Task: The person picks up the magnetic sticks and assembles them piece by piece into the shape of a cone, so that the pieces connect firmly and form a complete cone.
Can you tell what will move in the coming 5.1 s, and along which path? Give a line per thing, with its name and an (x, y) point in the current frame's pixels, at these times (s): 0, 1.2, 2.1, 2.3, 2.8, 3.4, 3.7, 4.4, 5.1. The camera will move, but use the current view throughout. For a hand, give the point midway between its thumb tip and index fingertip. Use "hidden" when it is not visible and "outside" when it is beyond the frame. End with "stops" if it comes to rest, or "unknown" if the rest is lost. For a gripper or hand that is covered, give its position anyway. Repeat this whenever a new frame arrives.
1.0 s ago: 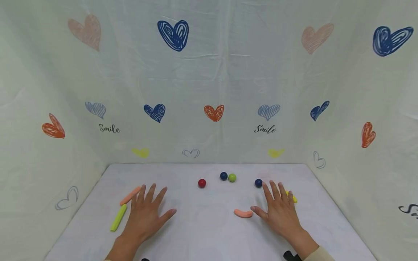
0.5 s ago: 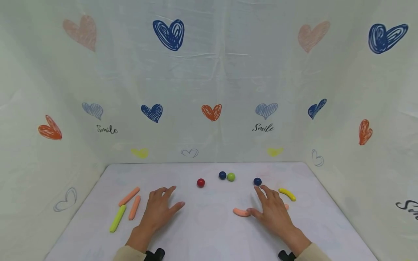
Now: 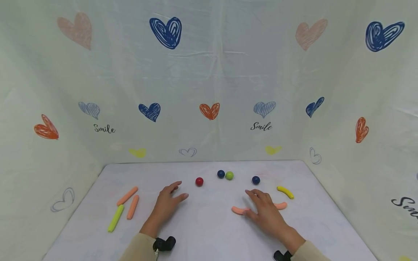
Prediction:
red magnetic ball: (199, 182) (200, 181) (199, 191) (198, 193) (197, 200) (197, 205) (199, 205) (200, 206) (196, 205)
curved peach magnetic stick: (240, 212) (241, 211) (239, 214) (238, 214) (238, 213) (232, 206) (229, 205) (212, 205) (209, 204)
left hand: (181, 190) (198, 183) (201, 193) (198, 195) (199, 203) (198, 208) (200, 209) (199, 209) (196, 207)
right hand: (243, 204) (238, 213) (237, 217) (236, 217) (233, 212) (228, 207) (225, 209) (212, 211) (208, 210)

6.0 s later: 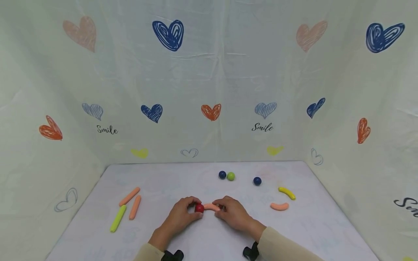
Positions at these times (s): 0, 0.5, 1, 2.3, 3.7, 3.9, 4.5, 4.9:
red magnetic ball: (199, 208) (198, 205) (199, 205) (204, 208) (207, 216) stops
curved peach magnetic stick: (212, 207) (210, 210) (210, 211) (200, 219) (195, 217) stops
left hand: (199, 211) (198, 208) (197, 207) (200, 224) (197, 223) stops
right hand: (211, 212) (209, 216) (207, 218) (204, 210) (210, 216) (225, 209) (279, 206) (271, 202)

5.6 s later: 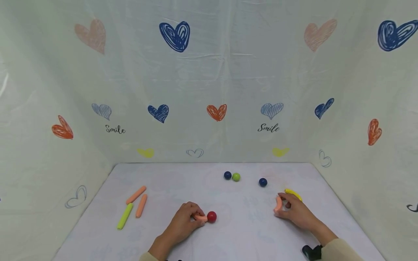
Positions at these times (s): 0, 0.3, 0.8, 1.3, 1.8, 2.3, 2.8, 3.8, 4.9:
red magnetic ball: (212, 217) (211, 216) (212, 217) (213, 218) (213, 218) (215, 219) (217, 219) (220, 217) (223, 216)
curved peach magnetic stick: (201, 218) (200, 218) (201, 218) (202, 218) (202, 219) (204, 221) (205, 225) (210, 227) (215, 228)
curved peach magnetic stick: (279, 204) (279, 204) (269, 204) (232, 209) (225, 208) (223, 208) (221, 207) (219, 203) (222, 203)
left hand: (202, 223) (202, 223) (202, 223) (203, 223) (204, 224) (206, 226) (205, 230) (210, 233) (210, 226)
right hand: (276, 206) (276, 206) (264, 206) (227, 212) (219, 213) (220, 211) (221, 211) (215, 219) (218, 219)

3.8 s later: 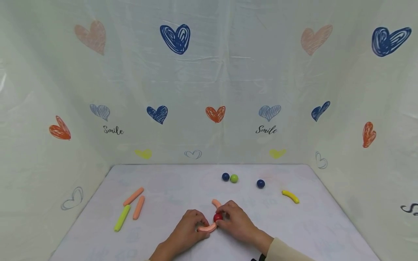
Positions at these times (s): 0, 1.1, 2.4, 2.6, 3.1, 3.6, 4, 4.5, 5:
dark blue magnetic ball: (225, 177) (225, 177) (225, 177) (226, 176) (213, 183) (207, 198) stops
left hand: (208, 235) (208, 228) (223, 177) (224, 178) (211, 186) (205, 201) (208, 203) stops

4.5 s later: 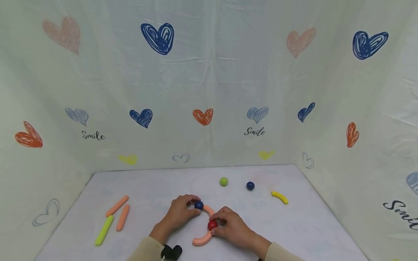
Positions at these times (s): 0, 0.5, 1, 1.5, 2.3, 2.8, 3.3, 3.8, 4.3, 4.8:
red magnetic ball: (212, 225) (212, 227) (212, 227) (212, 227) (211, 228) (206, 230) (206, 230) (195, 225) (193, 222) (191, 218)
curved peach magnetic stick: (202, 241) (202, 241) (201, 241) (201, 240) (198, 233) (195, 228) (198, 228) (192, 211) stops
curved peach magnetic stick: (209, 210) (210, 211) (210, 211) (210, 211) (217, 212) (215, 228) (218, 224) (208, 231) (203, 231) (203, 232)
dark blue magnetic ball: (199, 206) (199, 206) (200, 206) (201, 205) (212, 204) (219, 210) (219, 210) (219, 220) (216, 223) (215, 225)
left hand: (198, 209) (199, 208) (199, 208) (198, 208) (199, 238) (191, 228) (208, 233) (198, 230) (200, 233) (201, 236)
right hand: (207, 229) (207, 231) (208, 231) (207, 231) (208, 233) (206, 233) (218, 210) (217, 223) (213, 227) (211, 228)

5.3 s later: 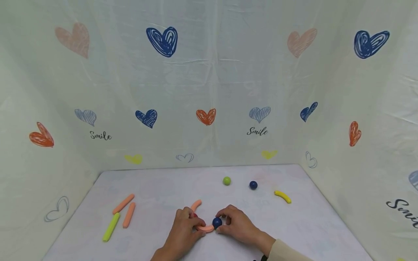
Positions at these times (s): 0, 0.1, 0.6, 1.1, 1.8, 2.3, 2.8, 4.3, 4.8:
curved yellow magnetic stick: (283, 196) (283, 196) (283, 196) (283, 196) (281, 196) (277, 196) (278, 196) (261, 198) (235, 208)
right hand: (214, 226) (214, 227) (215, 227) (245, 203) (281, 200) (276, 196) (275, 198) (257, 201) (231, 212)

